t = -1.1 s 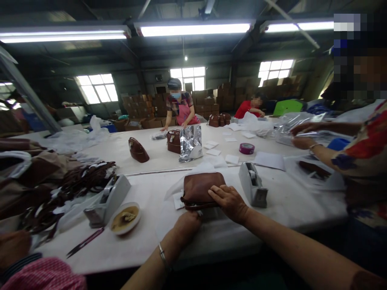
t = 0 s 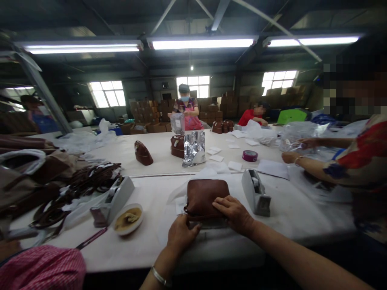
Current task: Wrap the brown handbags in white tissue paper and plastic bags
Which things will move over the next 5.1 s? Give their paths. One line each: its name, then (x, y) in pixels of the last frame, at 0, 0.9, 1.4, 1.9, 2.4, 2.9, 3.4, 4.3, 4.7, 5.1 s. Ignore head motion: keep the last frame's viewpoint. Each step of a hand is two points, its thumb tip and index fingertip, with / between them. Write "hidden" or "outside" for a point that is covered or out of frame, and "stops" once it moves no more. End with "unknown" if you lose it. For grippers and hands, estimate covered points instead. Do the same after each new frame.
brown leather handbag: (207, 199) (207, 202) (205, 198) (206, 191) (207, 193) (209, 191) (207, 190) hidden hidden (203, 168)
white tissue paper sheet: (180, 197) (180, 197) (180, 197) (204, 160) (208, 154) (214, 151) (216, 150) (202, 159) (200, 165) (202, 155)
left hand: (196, 224)/(191, 221) (201, 225)/(205, 206) (190, 197)/(194, 186) (187, 176)/(194, 169) (189, 164)/(190, 167) (203, 162)/(205, 163) (198, 163)/(199, 166) unknown
right hand: (226, 214)/(212, 204) (221, 233)/(212, 206) (209, 223)/(202, 199) (207, 206)/(201, 199) (208, 205)/(202, 198) (207, 205)/(202, 198) (208, 203)/(202, 196) (214, 168)/(210, 169) (215, 177)/(213, 179) (214, 179)/(212, 178)

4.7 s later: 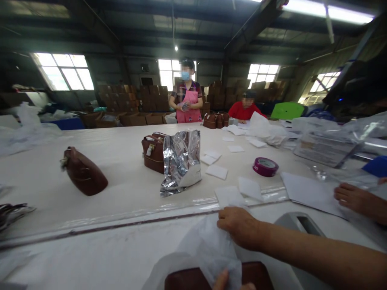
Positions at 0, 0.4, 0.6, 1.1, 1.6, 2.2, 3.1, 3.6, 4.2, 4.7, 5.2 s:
white tissue paper sheet: (209, 248) (222, 242) (204, 243) (210, 245) (209, 245) (209, 242) (207, 231) (196, 246) outside outside outside
right hand: (230, 230)/(226, 232) (226, 231)/(222, 226) (219, 230)/(216, 221) (221, 233)/(211, 216) (220, 229)/(211, 218) (222, 228)/(212, 218) (232, 214)/(226, 216) (253, 244)/(248, 248) outside outside unknown

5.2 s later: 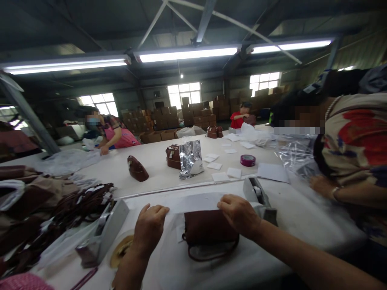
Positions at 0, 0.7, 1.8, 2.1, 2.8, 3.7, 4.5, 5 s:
brown leather handbag: (210, 228) (210, 228) (204, 223) (204, 216) hidden (202, 218) (204, 220) (212, 226)
white tissue paper sheet: (195, 204) (195, 220) (198, 216) (193, 217) (194, 216) (193, 218) (202, 208) (209, 214)
left hand: (164, 213)/(170, 211) (157, 246)/(161, 245) (197, 247)/(201, 232) (160, 226)/(162, 209) (170, 212)/(172, 212) (165, 213)/(171, 208) (211, 218)/(213, 206) (214, 224)/(216, 210)
right hand: (224, 206)/(221, 210) (229, 229)/(223, 232) (206, 228)/(199, 216) (207, 233)/(199, 220) unknown

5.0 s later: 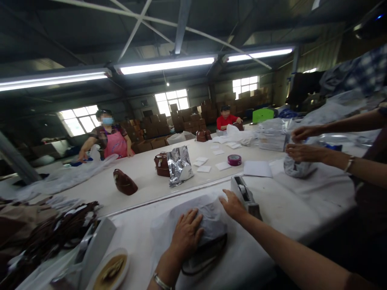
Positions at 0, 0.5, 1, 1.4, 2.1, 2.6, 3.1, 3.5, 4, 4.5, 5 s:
left hand: (201, 230)/(203, 215) (200, 230)/(203, 216) (210, 252)/(203, 215) (211, 240)/(203, 214) (212, 234)/(205, 212) (211, 237)/(204, 213) (181, 222)/(179, 212) (169, 231)/(167, 227) (189, 234)/(188, 217) (198, 252)/(202, 233) (202, 284)/(201, 233)

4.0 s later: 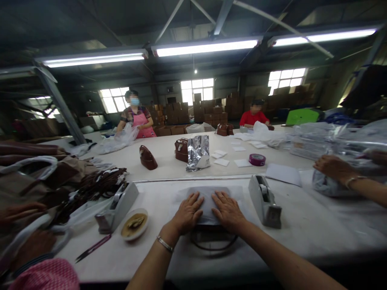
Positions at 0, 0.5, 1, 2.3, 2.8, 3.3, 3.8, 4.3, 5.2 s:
white tissue paper sheet: (208, 207) (208, 205) (212, 207) (211, 207) (210, 207) (212, 210) (212, 217) (210, 214) (207, 214)
left hand: (203, 212)/(203, 199) (209, 230)/(215, 216) (210, 256)/(215, 215) (206, 235)/(216, 216) (207, 235)/(215, 217) (204, 236)/(215, 218) (207, 237)/(215, 218) (210, 230)/(217, 218) (182, 234)/(188, 219)
right hand: (214, 209)/(212, 196) (218, 215)/(215, 201) (243, 263)/(230, 246) (237, 232)/(223, 217) (238, 241)/(225, 227) (250, 283)/(230, 273) (232, 247)/(230, 250) (222, 213)/(222, 216) (218, 207)/(220, 209)

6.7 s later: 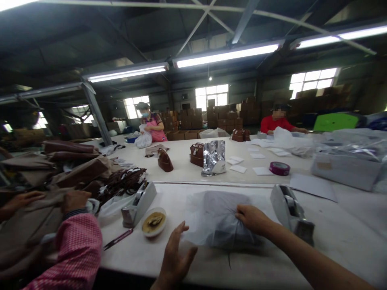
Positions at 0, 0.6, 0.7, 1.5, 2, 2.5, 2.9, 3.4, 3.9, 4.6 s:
left hand: (192, 246)/(185, 227) (184, 218)/(183, 213) (198, 226)/(198, 216) (228, 242)/(233, 224) (227, 238)/(234, 223) (230, 238)/(236, 221) (204, 223)/(203, 212) (200, 219)/(200, 213) (199, 214)/(197, 216) (228, 244)/(230, 223)
right hand: (238, 215)/(240, 218) (237, 214)/(239, 217) (237, 214)/(239, 217) (260, 225)/(254, 220) (274, 221)/(271, 225) (226, 234)/(222, 213) (229, 233)/(224, 212) (229, 233)/(224, 213) (229, 233)/(223, 212) (231, 231)/(224, 212)

